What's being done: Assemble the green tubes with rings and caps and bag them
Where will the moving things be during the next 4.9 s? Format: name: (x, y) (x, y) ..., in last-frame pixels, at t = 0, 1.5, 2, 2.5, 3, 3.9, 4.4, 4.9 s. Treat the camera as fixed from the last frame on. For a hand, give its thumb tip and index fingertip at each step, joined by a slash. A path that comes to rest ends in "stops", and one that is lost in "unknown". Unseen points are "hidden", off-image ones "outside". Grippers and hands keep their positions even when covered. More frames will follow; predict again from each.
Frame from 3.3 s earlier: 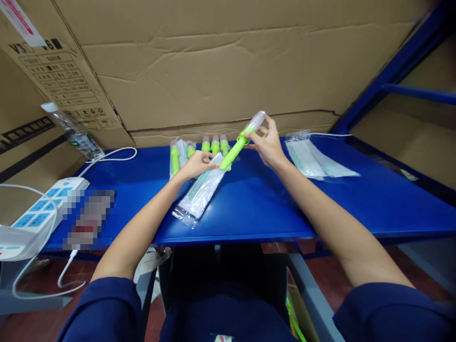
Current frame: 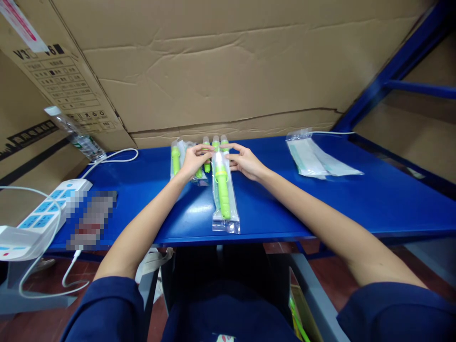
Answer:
green tube with clear cap: (222, 186) (220, 183) (218, 182) (225, 183) (224, 181) (225, 181) (236, 162) (245, 157)
clear plastic bag with paper insert: (224, 193) (222, 191) (218, 190) (227, 189) (227, 188) (227, 188) (236, 164) (247, 161)
left hand: (215, 153)/(213, 150) (218, 150)/(210, 148) (220, 148)/(213, 155) (220, 148)/(217, 158) (219, 144)/(216, 156) (221, 145)/(216, 158) (197, 133)/(205, 144) (203, 136)/(207, 146)
right hand: (222, 156)/(220, 147) (219, 153)/(220, 146) (220, 145)/(221, 155) (220, 150)/(229, 154) (219, 145)/(218, 157) (220, 143)/(223, 160) (224, 150)/(227, 152) (241, 149)/(249, 145)

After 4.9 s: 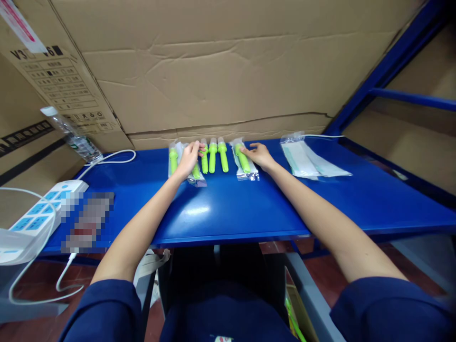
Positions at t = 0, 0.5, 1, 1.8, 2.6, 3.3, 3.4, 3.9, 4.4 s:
green tube with clear cap: (223, 156) (223, 156) (223, 156) (223, 156) (223, 155) (230, 170) (233, 173) stops
clear plastic bag with paper insert: (299, 159) (299, 159) (296, 156) (263, 144) (204, 162) (199, 170) (199, 170) (198, 174) (200, 174)
left hand: (201, 138)/(204, 148) (201, 139)/(205, 148) (202, 139)/(206, 150) (206, 145)/(211, 152) (198, 135)/(204, 138) (195, 138)/(203, 143) (196, 139)/(203, 144) (199, 142)/(208, 148) (200, 146)/(202, 147)
right hand: (237, 151)/(246, 147) (243, 146)/(245, 144) (289, 152)/(307, 144) (258, 135)/(259, 134) (220, 159)/(218, 158) (222, 162)/(221, 160) (224, 160)/(224, 156) (224, 162)/(227, 155) (224, 166)/(228, 152)

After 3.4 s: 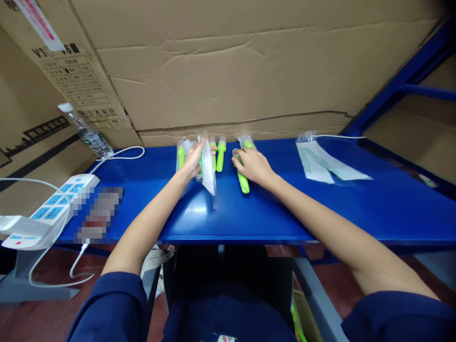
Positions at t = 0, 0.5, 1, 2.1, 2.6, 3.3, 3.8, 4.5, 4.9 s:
green tube with clear cap: (242, 173) (240, 175) (243, 176) (243, 145) (223, 161) (222, 184) (221, 190) (230, 188) (231, 189)
clear plastic bag with paper insert: (209, 168) (207, 172) (209, 172) (209, 188) (205, 186) (218, 189) (217, 195) (230, 194) (232, 195)
left hand: (205, 137)/(212, 142) (207, 140)/(217, 146) (208, 144)/(211, 145) (232, 162)/(227, 163) (230, 160)/(226, 157) (233, 153)/(226, 154) (225, 150)/(222, 151) (221, 149)/(220, 150) (224, 151)/(217, 151)
right hand: (233, 159)/(233, 154) (232, 161)/(236, 154) (232, 165)/(237, 151) (246, 135)/(263, 119) (232, 148)/(237, 137) (230, 148)/(234, 142) (225, 157)/(225, 152) (230, 155)/(232, 155) (230, 155)/(234, 156)

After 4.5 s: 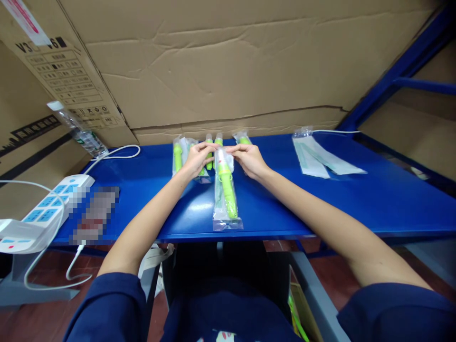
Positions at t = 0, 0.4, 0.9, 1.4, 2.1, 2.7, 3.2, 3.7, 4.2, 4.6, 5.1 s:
green tube with clear cap: (227, 185) (228, 186) (230, 185) (233, 186) (223, 172) (232, 154) (235, 158) stops
clear plastic bag with paper insert: (227, 191) (229, 192) (231, 191) (232, 193) (222, 175) (232, 157) (235, 161) stops
green tube with clear cap: (219, 142) (219, 142) (219, 142) (219, 142) (219, 142) (219, 142) (219, 142) (219, 142) (220, 148) (220, 154) (221, 170)
clear plastic bag with paper insert: (333, 161) (333, 161) (333, 161) (333, 161) (333, 161) (333, 161) (335, 161) (297, 139) (229, 159) (207, 163) (205, 171)
left hand: (216, 147)/(216, 147) (220, 148)/(213, 148) (225, 144)/(222, 152) (227, 143)/(216, 157) (209, 139)/(213, 149) (214, 162)/(214, 161) (212, 160)/(214, 162) (211, 159)/(213, 161) (216, 139)/(218, 146) (206, 140)/(199, 140) (212, 149)/(205, 146)
right hand: (226, 152)/(228, 152) (226, 152)/(230, 153) (222, 146)/(227, 154) (223, 148)/(234, 153) (221, 171)/(221, 160) (237, 149)/(238, 141) (310, 149)/(323, 142) (303, 127)/(300, 125) (226, 146)/(232, 146) (217, 162)/(217, 170) (215, 159)/(219, 154)

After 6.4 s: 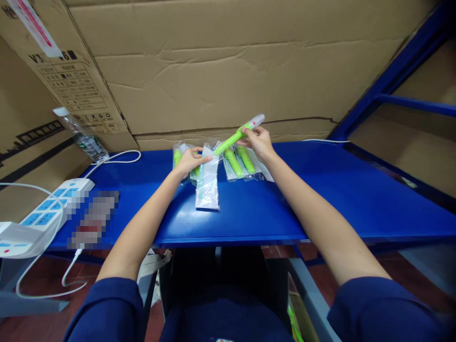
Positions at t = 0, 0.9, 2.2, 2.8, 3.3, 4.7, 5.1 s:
green tube with clear cap: (239, 135) (214, 161) (213, 179) (216, 184) (215, 182) (221, 178) (222, 179)
clear plastic bag with paper insert: (207, 180) (209, 185) (214, 182) (221, 186) (220, 184) (228, 181) (227, 183)
left hand: (213, 158)/(208, 153) (219, 163)/(215, 159) (220, 152)/(215, 151) (214, 153)/(213, 150) (214, 152)/(209, 152) (218, 146)/(216, 144) (217, 146)/(216, 141)
right hand: (240, 127)/(246, 129) (223, 144)/(226, 136) (213, 145)/(217, 148) (215, 151)/(216, 149) (217, 153)/(214, 150) (218, 148)/(219, 146) (219, 150)/(220, 145)

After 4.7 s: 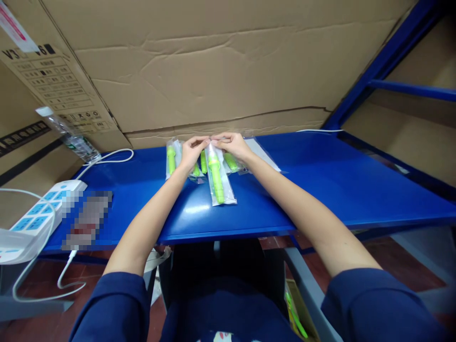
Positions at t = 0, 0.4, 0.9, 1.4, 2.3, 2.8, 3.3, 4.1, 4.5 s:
left hand: (210, 140)/(208, 138) (210, 141)/(209, 135) (209, 142)/(205, 141) (210, 135)/(209, 143) (209, 130)/(214, 145) (207, 129)/(210, 148) (208, 128)/(207, 148) (208, 129)/(207, 148) (204, 127)/(206, 146)
right hand: (209, 143)/(211, 140) (212, 145)/(212, 140) (213, 145)/(216, 141) (213, 142)/(216, 139) (210, 132)/(213, 148) (215, 130)/(216, 149) (218, 129)/(219, 147) (216, 127)/(220, 147) (216, 125)/(216, 147)

